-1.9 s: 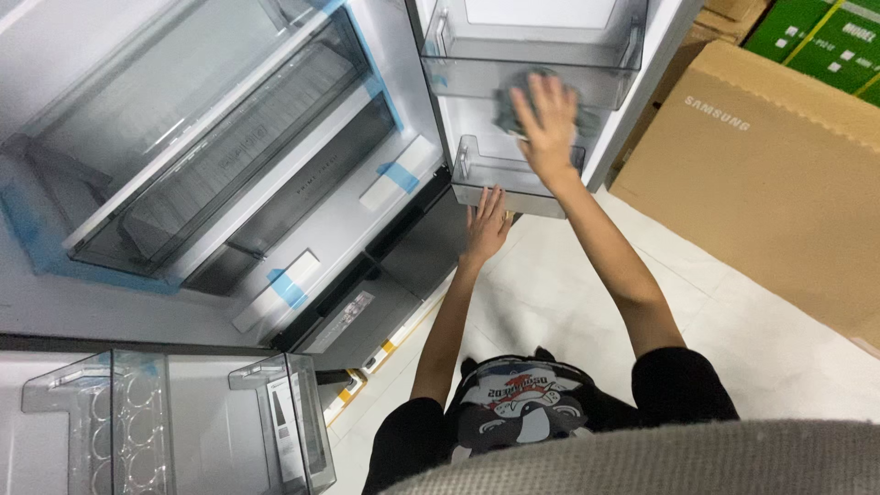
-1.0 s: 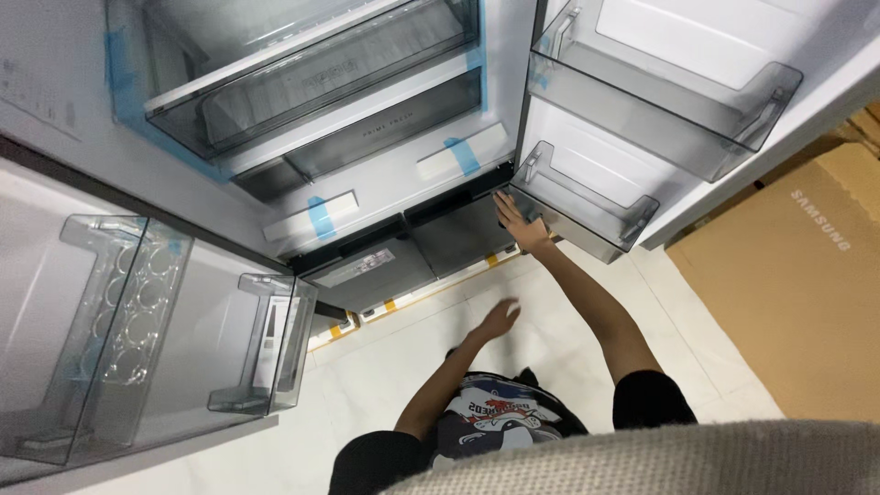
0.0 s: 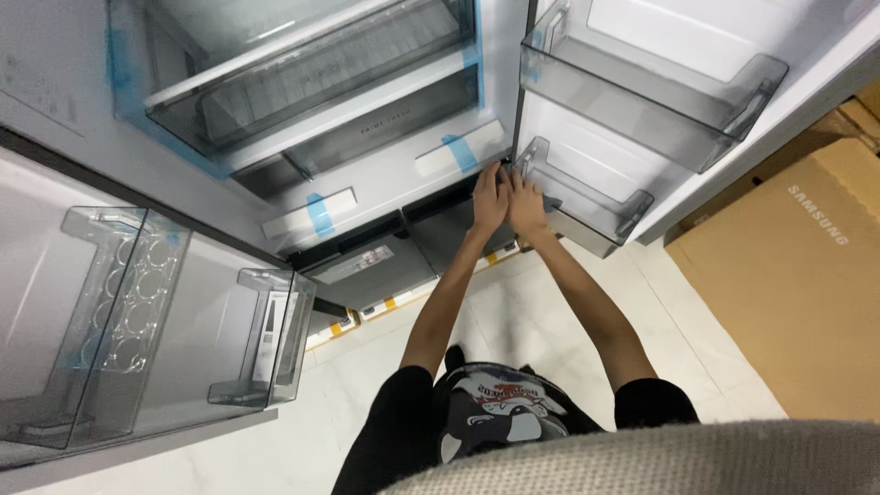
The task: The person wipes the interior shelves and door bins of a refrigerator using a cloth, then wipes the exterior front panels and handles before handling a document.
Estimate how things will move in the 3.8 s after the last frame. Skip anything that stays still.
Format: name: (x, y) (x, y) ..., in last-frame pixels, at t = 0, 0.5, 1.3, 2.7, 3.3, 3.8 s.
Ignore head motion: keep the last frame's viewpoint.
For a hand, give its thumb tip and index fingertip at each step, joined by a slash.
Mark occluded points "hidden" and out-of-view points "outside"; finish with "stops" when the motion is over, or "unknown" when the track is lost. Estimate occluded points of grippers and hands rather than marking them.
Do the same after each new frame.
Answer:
gray cleaning cloth: (536, 203) (575, 186) (575, 209) (454, 188) (402, 80) (398, 78)
left hand: (504, 182)/(500, 159) (548, 202)/(530, 176) (540, 210)/(524, 193) (287, 108)/(317, 93) (261, 119)/(290, 115) (258, 122)/(283, 114)
right hand: (507, 196)/(503, 169) (575, 173)/(579, 166) (570, 214)/(579, 217) (467, 166)/(456, 166) (422, 59)/(406, 48) (418, 53)/(404, 52)

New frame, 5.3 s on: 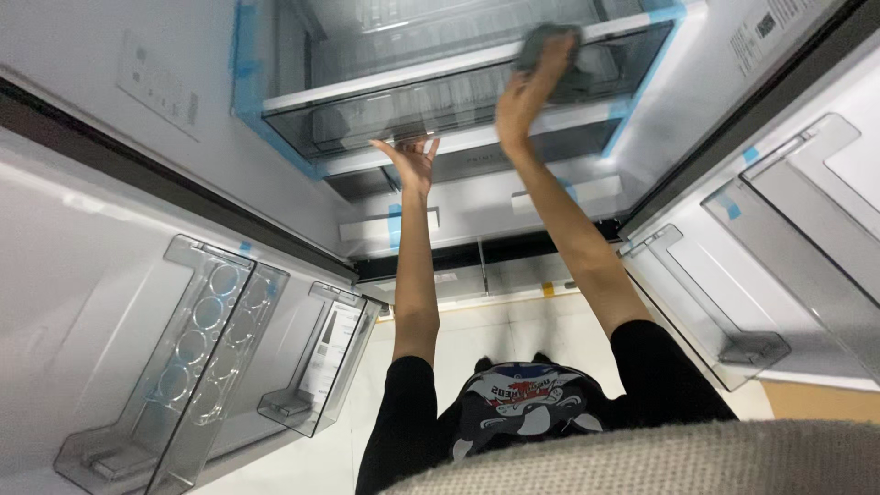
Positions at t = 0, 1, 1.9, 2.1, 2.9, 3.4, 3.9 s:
gray cleaning cloth: (551, 62) (490, 78) (480, 72) (384, 101) (513, 107) (576, 49) (424, 138)
left hand: (375, 146)/(402, 133) (373, 149)/(406, 130) (373, 145)/(411, 137) (405, 170)/(414, 151) (454, 219)/(452, 210) (478, 236)/(462, 214) (434, 212)/(421, 197)
right hand: (506, 79)/(543, 51) (458, 100)/(467, 72) (458, 96)/(450, 66) (378, 124)/(344, 99) (499, 118)/(498, 90) (553, 68)/(598, 52) (428, 159)/(392, 141)

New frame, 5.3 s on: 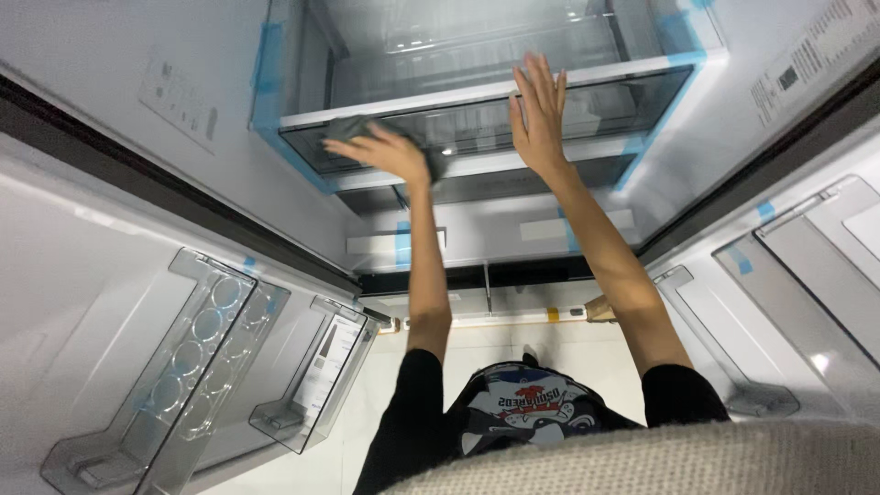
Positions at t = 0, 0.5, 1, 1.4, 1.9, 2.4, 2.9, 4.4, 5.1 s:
gray cleaning cloth: (385, 146) (451, 144) (520, 166) (545, 170) (550, 102) (470, 146) (415, 176) (303, 132) (555, 75)
left hand: (376, 120)/(332, 131) (439, 144)/(409, 139) (515, 192)/(515, 170) (539, 201)/(526, 159) (409, 105)/(389, 82) (389, 99)/(377, 93) (394, 109)/(389, 94) (375, 199)/(353, 184) (452, 110)/(444, 87)
right hand: (517, 99)/(515, 70) (521, 165)/(527, 153) (549, 130)/(507, 143) (562, 159)/(548, 157) (513, 104)/(552, 77) (340, 167)/(309, 144) (416, 187)/(392, 175) (305, 148)/(270, 120) (517, 82)/(538, 63)

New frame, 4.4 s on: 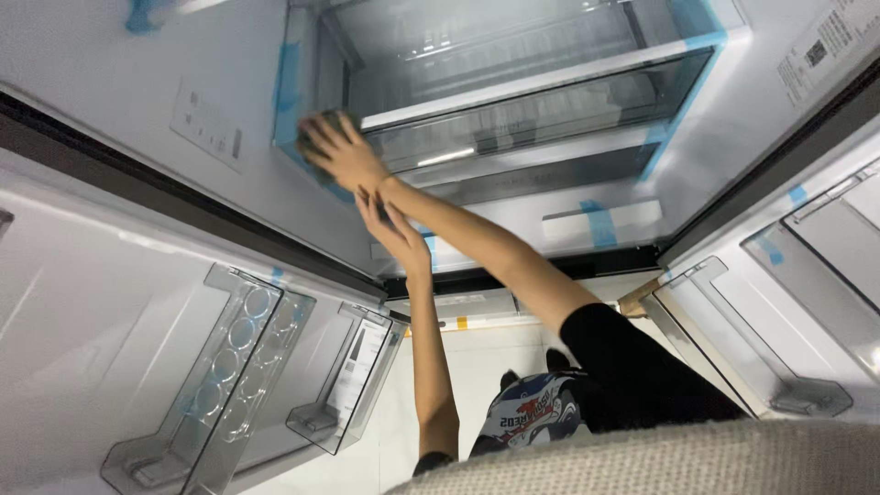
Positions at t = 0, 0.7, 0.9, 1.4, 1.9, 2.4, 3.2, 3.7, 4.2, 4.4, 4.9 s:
gray cleaning cloth: (325, 146) (568, 74) (647, 65) (508, 144) (514, 159) (567, 168) (594, 158) (533, 199) (511, 232) (475, 242) (523, 241)
left hand: (394, 207)/(372, 193) (465, 116)/(456, 94) (441, 109)/(433, 90) (453, 117)/(434, 91) (449, 120)/(434, 96) (453, 123)/(430, 98) (451, 120)/(435, 96) (448, 120)/(431, 96) (480, 265)/(464, 245) (479, 290)/(463, 269) (486, 307)/(469, 278)
right hand: (327, 161)/(293, 136) (529, 83)/(550, 63) (613, 61)/(644, 36) (488, 147)/(518, 126) (505, 165)/(491, 146) (552, 179)/(588, 158) (600, 153)/(604, 152) (542, 182)/(530, 177) (501, 243)/(504, 217) (467, 264)/(465, 232) (509, 263)/(512, 231)

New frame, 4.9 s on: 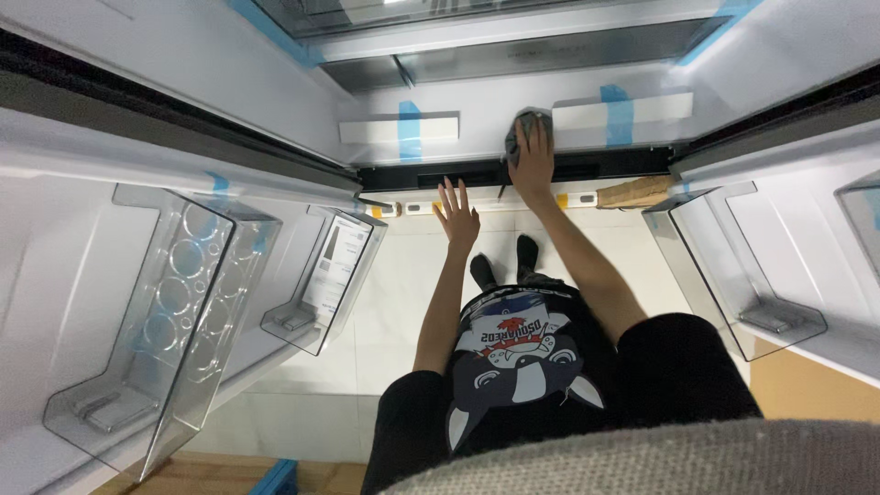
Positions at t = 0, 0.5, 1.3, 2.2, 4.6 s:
gray cleaning cloth: (528, 135) (504, 151) (534, 152) outside hidden
left hand: (476, 209)/(459, 176) (478, 209)/(460, 174) (469, 203)/(461, 175) (476, 204)/(462, 177) outside
right hand: (507, 160)/(516, 121) (501, 169)/(488, 133) (526, 177)/(521, 136) outside unknown

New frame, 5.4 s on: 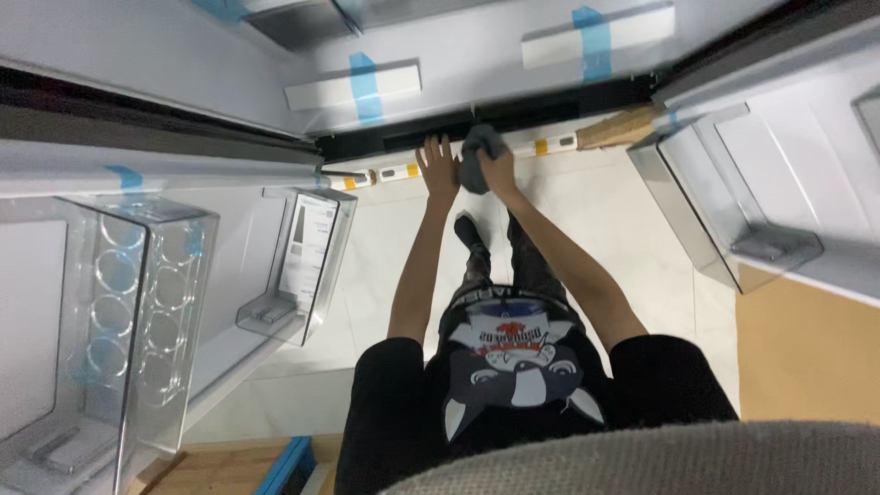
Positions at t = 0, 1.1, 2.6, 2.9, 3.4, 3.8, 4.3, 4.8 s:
gray cleaning cloth: (478, 157) (452, 281) (367, 279) (371, 288) (376, 248) (376, 234) (366, 276) (369, 267)
dark gray freezer door with label: (399, 148) (394, 199) (361, 255) (353, 263) (361, 263) (363, 262) (355, 267) (355, 269)
left hand: (457, 150)/(446, 131) (422, 255)/(412, 242) (405, 294)/(367, 305) (393, 294)/(367, 317) (409, 292)/(372, 306) (413, 294)/(374, 303) (405, 295)/(366, 307) (387, 302)/(368, 311)
right hand: (479, 145)/(479, 130) (452, 275)/(445, 253) (377, 274)/(345, 282) (383, 272)/(352, 292) (388, 253)/(362, 237) (384, 234)/(357, 221) (382, 277)/(355, 266) (388, 267)/(354, 274)

